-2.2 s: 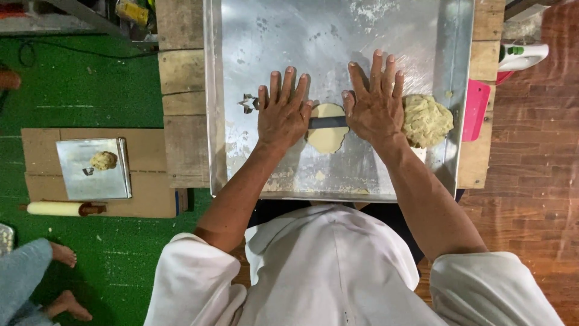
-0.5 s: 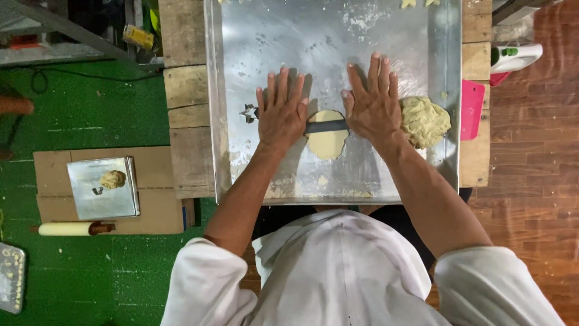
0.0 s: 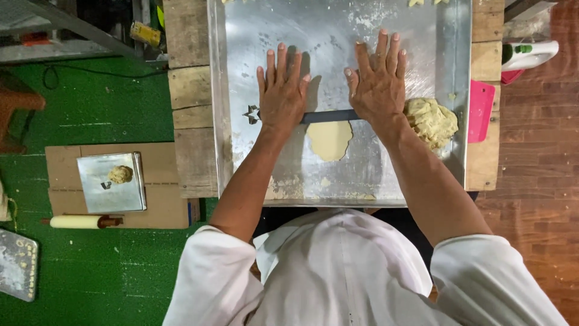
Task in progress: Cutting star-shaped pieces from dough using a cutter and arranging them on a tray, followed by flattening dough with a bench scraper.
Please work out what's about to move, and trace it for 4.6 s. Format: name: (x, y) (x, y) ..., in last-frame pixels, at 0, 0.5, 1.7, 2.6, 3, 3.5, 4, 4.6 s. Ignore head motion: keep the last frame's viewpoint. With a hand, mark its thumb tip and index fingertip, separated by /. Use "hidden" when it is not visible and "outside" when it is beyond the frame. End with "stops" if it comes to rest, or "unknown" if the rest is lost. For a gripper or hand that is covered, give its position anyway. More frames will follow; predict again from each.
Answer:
dark gray rolling rod: (329, 116) (332, 135) (441, 172) (397, 120) (355, 121) (333, 155) (332, 147) (336, 132)
left hand: (307, 78)/(299, 52) (312, 120)/(303, 96) (331, 115)/(333, 108) (319, 136)/(317, 125) (298, 136)/(297, 120) (315, 139)/(299, 137) (311, 118)/(310, 95) (319, 85)/(318, 58)
right hand: (349, 70)/(359, 44) (348, 111)/(355, 86) (427, 192)/(442, 187) (363, 144)/(364, 137) (365, 148)/(371, 137) (347, 167)/(350, 145) (356, 135)/(364, 105) (375, 112)/(377, 80)

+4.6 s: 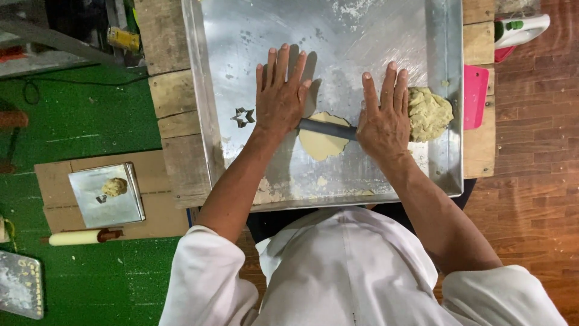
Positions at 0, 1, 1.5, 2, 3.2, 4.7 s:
dark gray rolling rod: (328, 129) (322, 141) (321, 152) (321, 153) (325, 115) (329, 157)
left hand: (307, 82)/(304, 54) (298, 114)/(294, 89) (298, 137)/(292, 116) (295, 139)/(289, 116) (302, 54)/(291, 29) (304, 164)/(291, 138)
right hand: (368, 105)/(367, 73) (346, 128)/(350, 99) (343, 146)/(347, 118) (342, 145)/(344, 117) (352, 76)/(359, 51) (350, 156)/(357, 127)

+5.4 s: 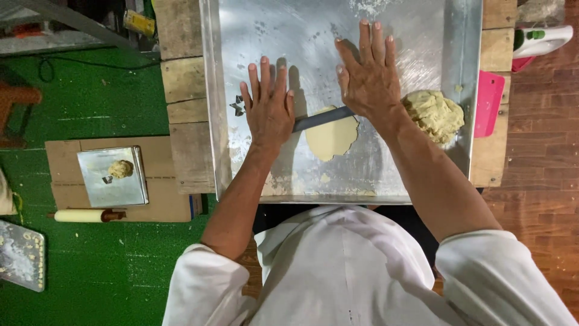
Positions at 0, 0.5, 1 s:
dark gray rolling rod: (323, 118) (323, 117) (328, 135)
left hand: (289, 91)/(284, 66) (294, 91)/(288, 70) (304, 127)/(299, 103)
right hand: (340, 68)/(339, 41) (334, 71)/(341, 44) (344, 110)/(352, 82)

